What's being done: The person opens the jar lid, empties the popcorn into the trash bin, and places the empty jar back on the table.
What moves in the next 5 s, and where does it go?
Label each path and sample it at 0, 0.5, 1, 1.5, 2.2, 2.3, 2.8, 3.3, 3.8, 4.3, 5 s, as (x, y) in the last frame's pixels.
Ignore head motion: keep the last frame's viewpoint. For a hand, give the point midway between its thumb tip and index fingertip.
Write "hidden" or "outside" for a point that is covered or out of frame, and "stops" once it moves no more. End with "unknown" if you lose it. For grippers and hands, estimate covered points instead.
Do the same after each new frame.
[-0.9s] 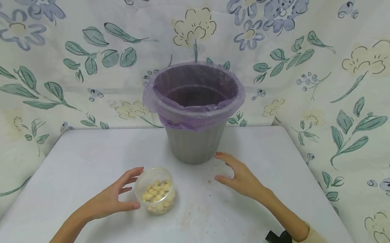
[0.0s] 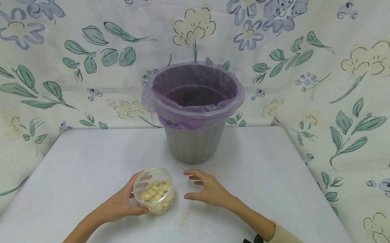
clear plastic jar: (156, 194) (159, 194) (164, 192) (174, 184) (196, 176) (199, 176) (217, 175) (227, 175) stops
clear round jar lid: (153, 186) (157, 186) (163, 183) (173, 176) (196, 167) (200, 166) (219, 165) (230, 164) (229, 167) (231, 164) (231, 164)
yellow popcorn: (157, 196) (160, 197) (165, 195) (174, 188) (195, 181) (199, 180) (216, 180) (225, 181) stops
left hand: (141, 188) (145, 188) (150, 185) (159, 180) (179, 171) (183, 170) (201, 166) (210, 161) (215, 162) (219, 162) (219, 159)
right hand: (175, 183) (164, 188) (168, 184) (176, 180) (192, 172) (195, 171) (208, 169) (217, 169) (217, 171) (217, 168) (218, 168)

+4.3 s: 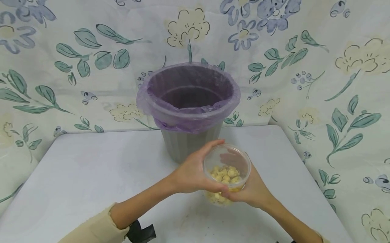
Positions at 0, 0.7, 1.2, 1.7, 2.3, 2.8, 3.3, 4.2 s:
clear plastic jar: (225, 177) (225, 177) (226, 177) (225, 190) (222, 175) (221, 182) (222, 176) (222, 175)
clear round jar lid: (227, 165) (227, 165) (229, 167) (227, 178) (224, 164) (224, 170) (224, 165) (224, 164)
yellow popcorn: (224, 182) (223, 184) (225, 181) (223, 193) (221, 178) (220, 187) (221, 181) (220, 180)
left hand: (216, 163) (216, 160) (214, 163) (217, 173) (210, 160) (210, 165) (209, 161) (209, 162)
right hand: (214, 169) (215, 169) (216, 172) (214, 180) (212, 168) (210, 174) (212, 171) (211, 170)

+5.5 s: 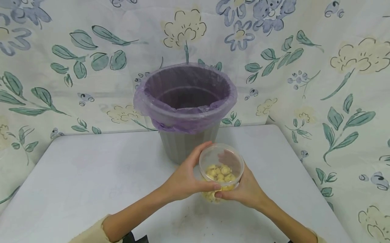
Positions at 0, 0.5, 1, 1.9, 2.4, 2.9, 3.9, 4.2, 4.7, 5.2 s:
clear round jar lid: (221, 164) (220, 168) (220, 167) (221, 167) (221, 164) (220, 168) (221, 169) (222, 166) (217, 159) (186, 156)
left hand: (206, 161) (202, 160) (205, 164) (205, 162) (205, 161) (204, 162) (205, 164) (206, 163) (201, 158) (173, 156)

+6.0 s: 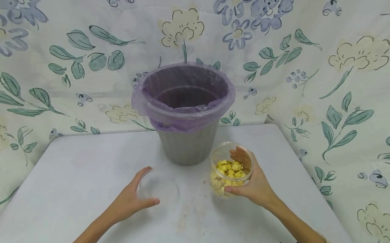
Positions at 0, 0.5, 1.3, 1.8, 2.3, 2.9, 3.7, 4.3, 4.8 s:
clear plastic jar: (230, 170) (236, 166) (244, 156) (249, 147) (254, 136) (260, 120) (259, 96) (260, 80) (255, 70)
clear round jar lid: (160, 187) (150, 195) (149, 198) stops
yellow popcorn: (229, 176) (233, 172) (241, 162) (247, 153) (252, 141) (259, 125) (260, 101) (262, 86) (258, 76)
left hand: (147, 181) (140, 190) (137, 197) (136, 183) (131, 156) (123, 119) (137, 89) (148, 82) (151, 86)
right hand: (219, 166) (225, 163) (233, 153) (238, 146) (243, 133) (248, 118) (247, 93) (248, 80) (243, 73)

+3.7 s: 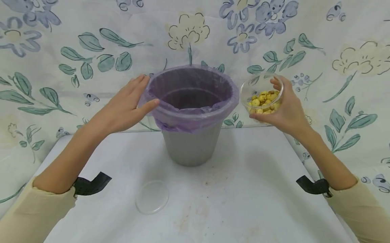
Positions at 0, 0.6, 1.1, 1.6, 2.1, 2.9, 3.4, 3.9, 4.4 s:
clear plastic jar: (263, 99) (264, 83) (259, 73) (250, 71) (242, 71) (239, 69) (238, 68) stops
yellow popcorn: (264, 103) (266, 89) (262, 79) (252, 77) (244, 78) (232, 77) (232, 76) (230, 77) (228, 78)
left hand: (144, 90) (155, 83) (157, 87) unknown
right hand: (251, 96) (252, 83) (247, 75) (235, 74) (229, 73) (223, 69) (223, 66) (221, 66) (220, 65)

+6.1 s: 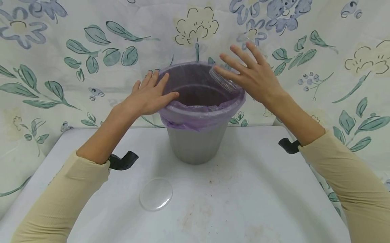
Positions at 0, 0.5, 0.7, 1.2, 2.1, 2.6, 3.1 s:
clear plastic jar: (237, 67) (255, 68) (266, 76) (280, 110) (273, 165) (266, 175) (267, 178)
right hand: (223, 71) (243, 69) (254, 77) (269, 106) (264, 157) (259, 172) (261, 175)

